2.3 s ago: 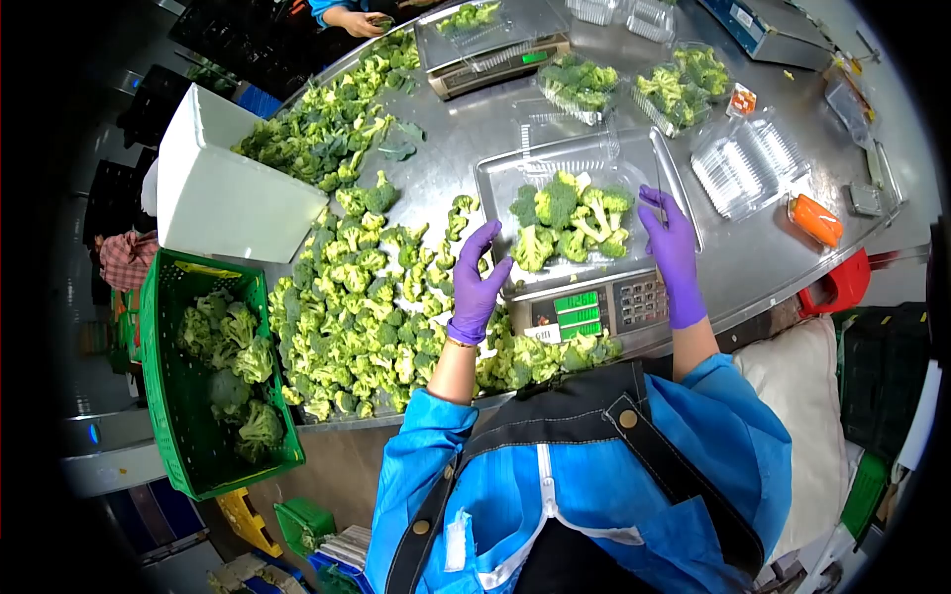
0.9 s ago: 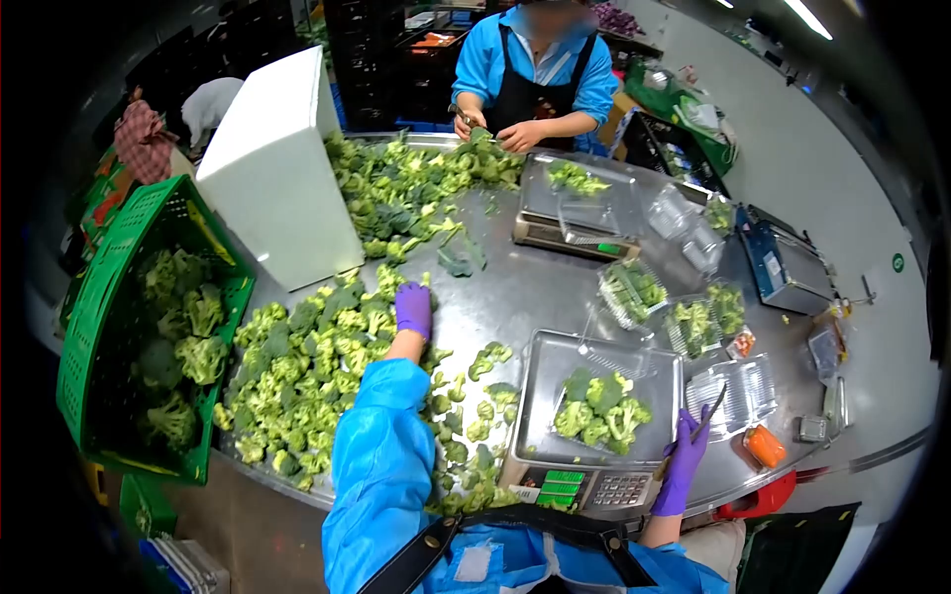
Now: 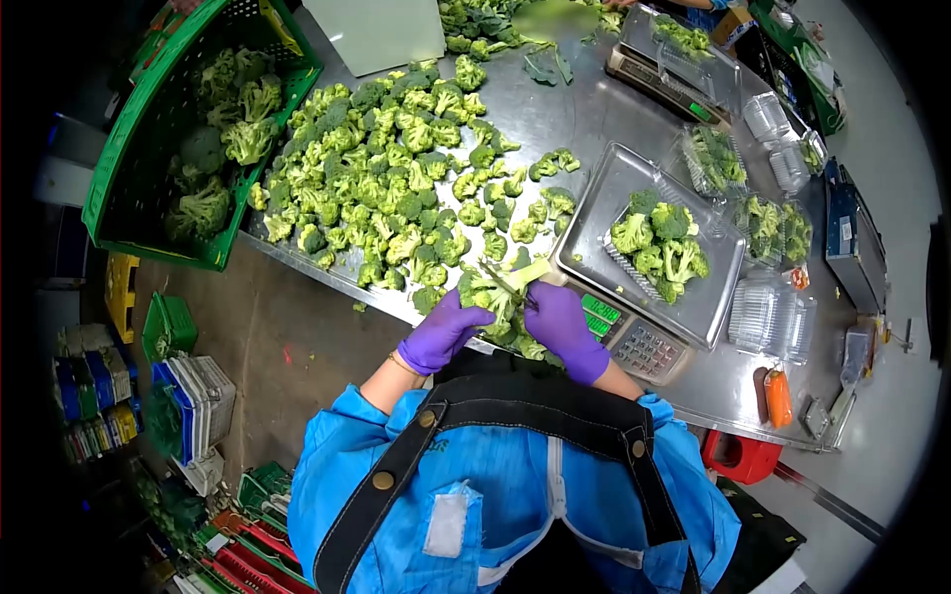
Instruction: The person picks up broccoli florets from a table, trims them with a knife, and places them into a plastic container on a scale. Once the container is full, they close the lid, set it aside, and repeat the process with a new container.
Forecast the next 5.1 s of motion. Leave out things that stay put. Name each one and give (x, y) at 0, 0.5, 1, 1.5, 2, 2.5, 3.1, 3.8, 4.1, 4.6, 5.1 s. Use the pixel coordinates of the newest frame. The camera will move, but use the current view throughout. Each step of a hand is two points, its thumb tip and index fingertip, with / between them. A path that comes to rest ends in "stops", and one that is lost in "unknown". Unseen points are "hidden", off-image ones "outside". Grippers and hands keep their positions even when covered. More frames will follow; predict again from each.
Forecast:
knife with wooden handle: (508, 288) (576, 286) (658, 303) (724, 332) (755, 338) (721, 299) (682, 331) (581, 337) (568, 345) (561, 323) (581, 356)
large broccoli floret: (493, 297) (525, 286) (613, 278) (706, 320) (694, 311) (693, 310) (641, 309) (580, 306) (580, 317) (591, 325) (574, 317)
left hand: (491, 322)/(490, 293) (529, 320)/(528, 267) (558, 308)/(550, 233) (534, 272)/(535, 247) (518, 262)/(523, 241) (525, 265)/(531, 247) (622, 355)/(627, 282) (566, 331)/(596, 286) (577, 339)/(600, 292) (571, 343)/(607, 285) (552, 329)/(587, 296)
right hand: (530, 306)/(521, 285) (543, 304)/(547, 277) (634, 293)/(627, 281) (720, 315)/(721, 314) (739, 332)/(737, 326) (707, 314)/(729, 294) (652, 327)/(665, 306) (596, 348)/(596, 340) (582, 353)/(589, 341) (577, 343)/(589, 339) (601, 337)/(601, 313)

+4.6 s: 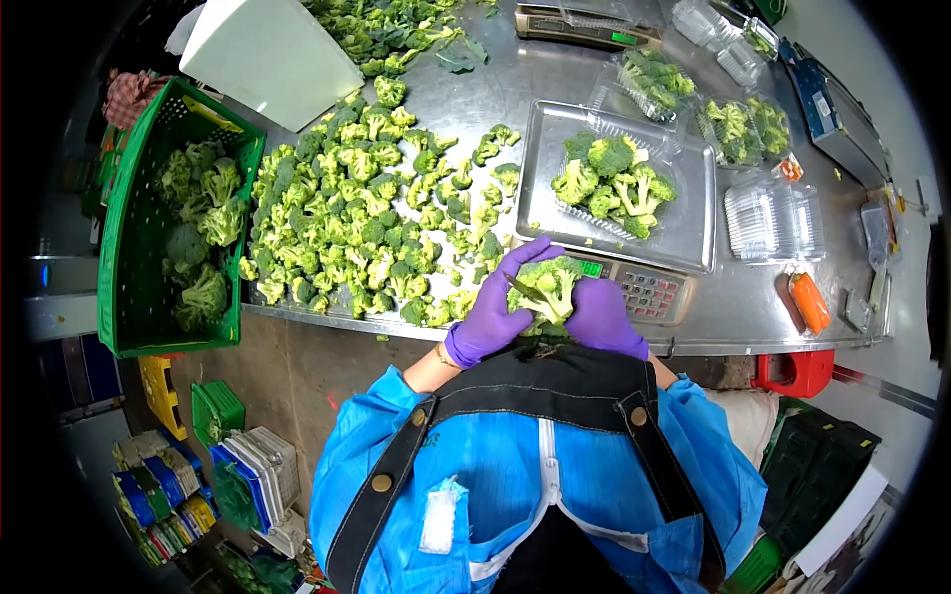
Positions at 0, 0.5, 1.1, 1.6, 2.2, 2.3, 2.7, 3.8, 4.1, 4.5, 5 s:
knife with wooden handle: (532, 294) (550, 322) (683, 248) (747, 247) (730, 242) (727, 250) (682, 233) (707, 188) (725, 173) (705, 221) (687, 209)
large broccoli floret: (545, 288) (533, 285) (644, 224) (703, 229) (626, 198) (626, 198) (620, 194) (614, 194) (622, 191) (621, 194) hidden
left hand: (532, 313)/(550, 244) (517, 304)/(546, 260) (579, 272)/(592, 208) (593, 207)/(598, 167) (588, 200)/(588, 136) (574, 190)/(550, 130) (615, 219)/(580, 133) (556, 186)/(556, 148) (566, 195)/(564, 176) (564, 194)/(560, 176) (627, 219)/(638, 139)
right hand: (554, 309)/(567, 301) (567, 297)/(554, 273) (650, 255)/(655, 219) (705, 233)/(704, 217) (701, 224)/(705, 204) (699, 235)/(700, 216) (652, 220)/(659, 206) (701, 156)/(689, 161) (717, 155)/(697, 143) (677, 214)/(689, 193) (671, 224)/(679, 180)

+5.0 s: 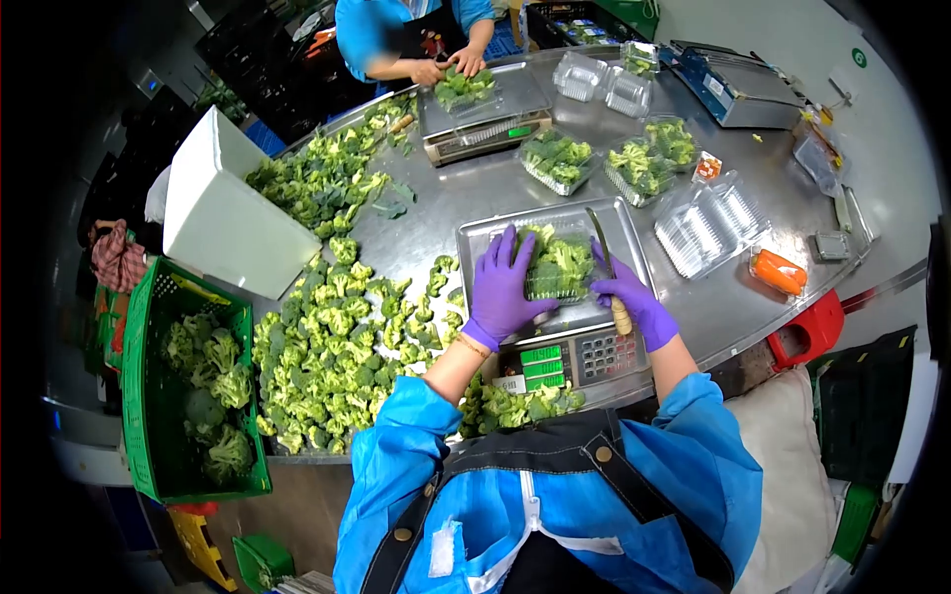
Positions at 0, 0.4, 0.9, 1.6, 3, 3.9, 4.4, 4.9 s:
knife with wooden handle: (608, 267) (606, 274) (610, 286) (603, 284) (661, 211) (623, 271) (596, 311) (552, 309)
clear plastic clamshell container: (550, 264) (548, 261) (539, 261) (538, 269) (625, 163) (647, 142) stops
clear plastic clamshell container: (710, 224) (710, 224) (710, 224) (710, 224) (710, 224) (693, 255) (554, 249) (550, 260)
left hand: (553, 302)/(534, 235) (530, 296)/(532, 246) (488, 292)/(480, 268) (486, 299)/(483, 297) (434, 316)/(452, 314) (466, 335)/(480, 329) (489, 362)/(503, 354) (319, 349)/(304, 345)
right hand: (596, 288)/(593, 245) (592, 289)/(584, 257) (588, 297)/(584, 291) (583, 301)/(586, 298) (651, 191)/(646, 194) (705, 280)/(709, 279) (609, 310)/(597, 292) (528, 321)/(519, 299)

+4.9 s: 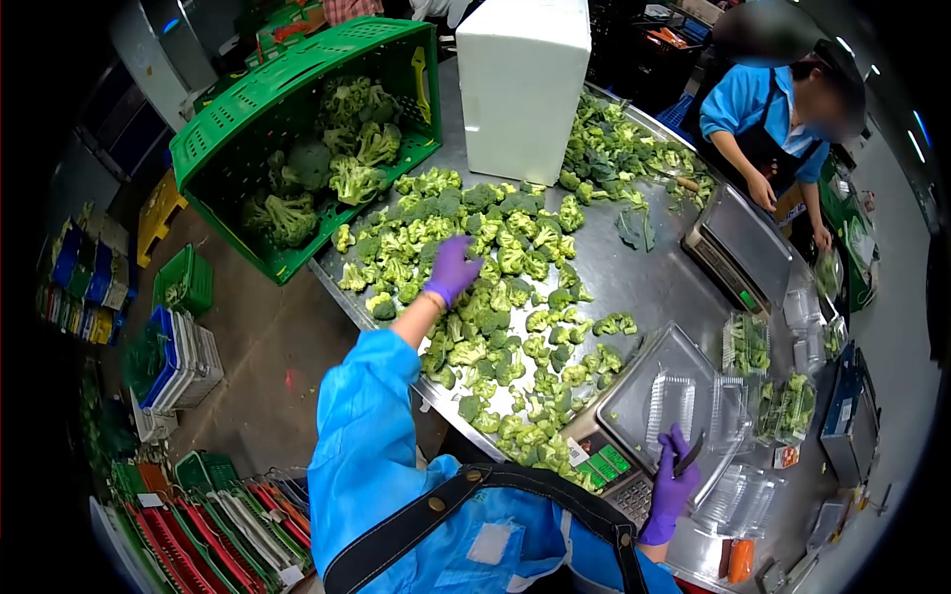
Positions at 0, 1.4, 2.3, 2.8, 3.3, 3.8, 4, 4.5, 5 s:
knife with wooden handle: (685, 460) (619, 410) (638, 454) (615, 453) (606, 443) (612, 440) (614, 469) (580, 461) (635, 452)
broccoli floret with pale stem: (343, 238) (343, 238) (343, 238) (343, 238) (355, 266) (530, 371) (586, 437) (566, 469) (596, 431)
pile of broccoli florets: (468, 282) (500, 316) (522, 332) (529, 331) (534, 311) stops
left hand: (482, 261)/(471, 240) (381, 226)/(354, 222) (432, 274)/(408, 251) (466, 334)/(453, 311) (352, 270)/(342, 256) (508, 359)/(534, 337) (577, 429)/(587, 418) (560, 469)/(561, 456) (577, 413)/(594, 414)
right hand: (664, 449)/(674, 430) (594, 402)/(589, 393) (613, 447)/(609, 435) (597, 445)/(592, 435) (589, 438)/(585, 427) (590, 446)/(585, 431) (601, 458)/(610, 435) (580, 464)/(582, 442) (608, 461)/(617, 432)

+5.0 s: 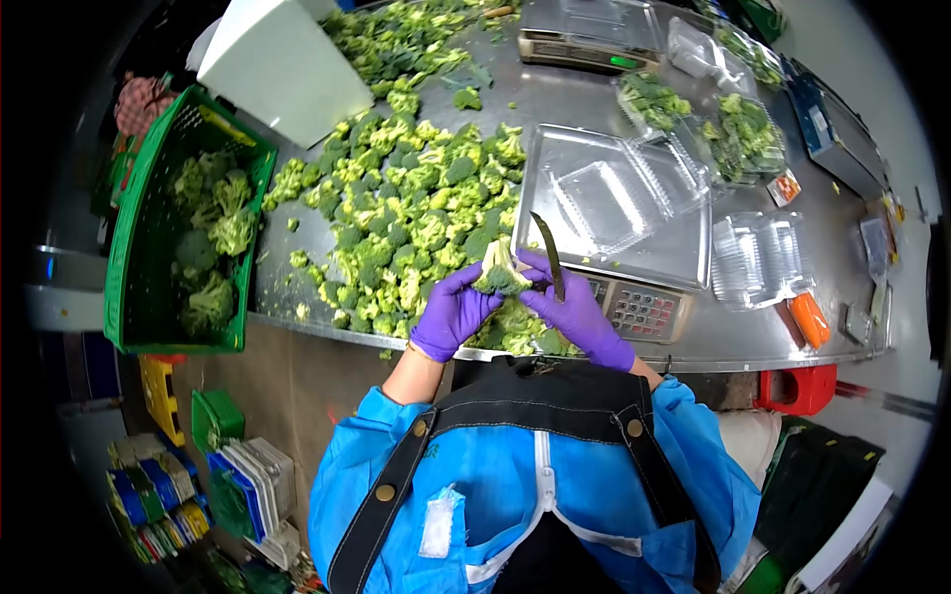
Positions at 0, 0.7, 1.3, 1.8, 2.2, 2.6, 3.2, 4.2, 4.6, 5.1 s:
knife with wooden handle: (554, 267) (679, 230) (688, 243) (694, 252) (688, 253) (691, 258) (697, 254) (557, 302) (521, 321) (517, 329)
clear plastic clamshell container: (624, 193) (622, 193) (611, 199) (597, 205) stops
broccoli floret with pale stem: (501, 272) (609, 219) (615, 230) (607, 225) stops
small dark green broccoli floret: hidden hidden hidden (461, 158) (455, 180) (565, 223) stops
round broccoli floret: hidden hidden hidden hidden hidden (481, 165) (492, 141) (506, 284) (502, 297) (505, 305)
left hand: (472, 268)/(495, 257) (546, 280)/(562, 260) (555, 239)/(549, 209) (460, 186)/(473, 155) (439, 192)/(450, 161) (484, 169)/(479, 151) (464, 136)/(481, 136) (505, 308)/(512, 267) (487, 315)/(506, 276) (497, 339)/(512, 282)
right hand: (523, 294)/(523, 259) (648, 231)/(652, 215) (661, 244)/(666, 231) (669, 240)/(672, 226) (662, 242)/(661, 230) (663, 246)/(667, 227) (670, 239)/(677, 223) (530, 302)/(525, 273) (534, 322)/(527, 307) (537, 330)/(527, 300)

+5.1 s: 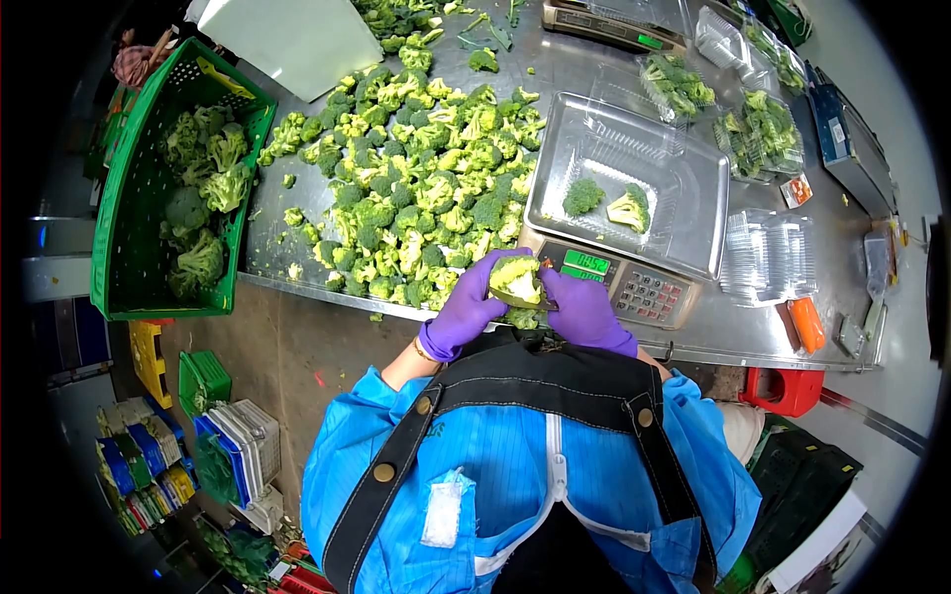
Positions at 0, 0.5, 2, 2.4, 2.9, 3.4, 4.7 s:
knife with wooden handle: (526, 303) (513, 298) (664, 220) (621, 254) (594, 254) (607, 257) (658, 247)
round broccoli floret: (516, 278) (521, 291) (605, 182) (601, 170) stops
light green broccoli floret: hidden hidden hidden (388, 190) (477, 191) (652, 216) (652, 216)
green broccoli floret: hidden hidden hidden hidden hidden (433, 163) (617, 222)
left hand: (507, 314)/(527, 254) (507, 312)/(530, 254) (586, 220)/(570, 153) (413, 204)/(397, 182) (445, 192)/(461, 179) (439, 166)/(429, 146) (544, 227)/(567, 224)
right hand: (546, 306)/(538, 274) (543, 303)/(540, 277) (636, 219)/(647, 187) (590, 253)/(584, 234) (566, 260)/(557, 244) (578, 265)/(568, 249) (617, 237)/(629, 220)

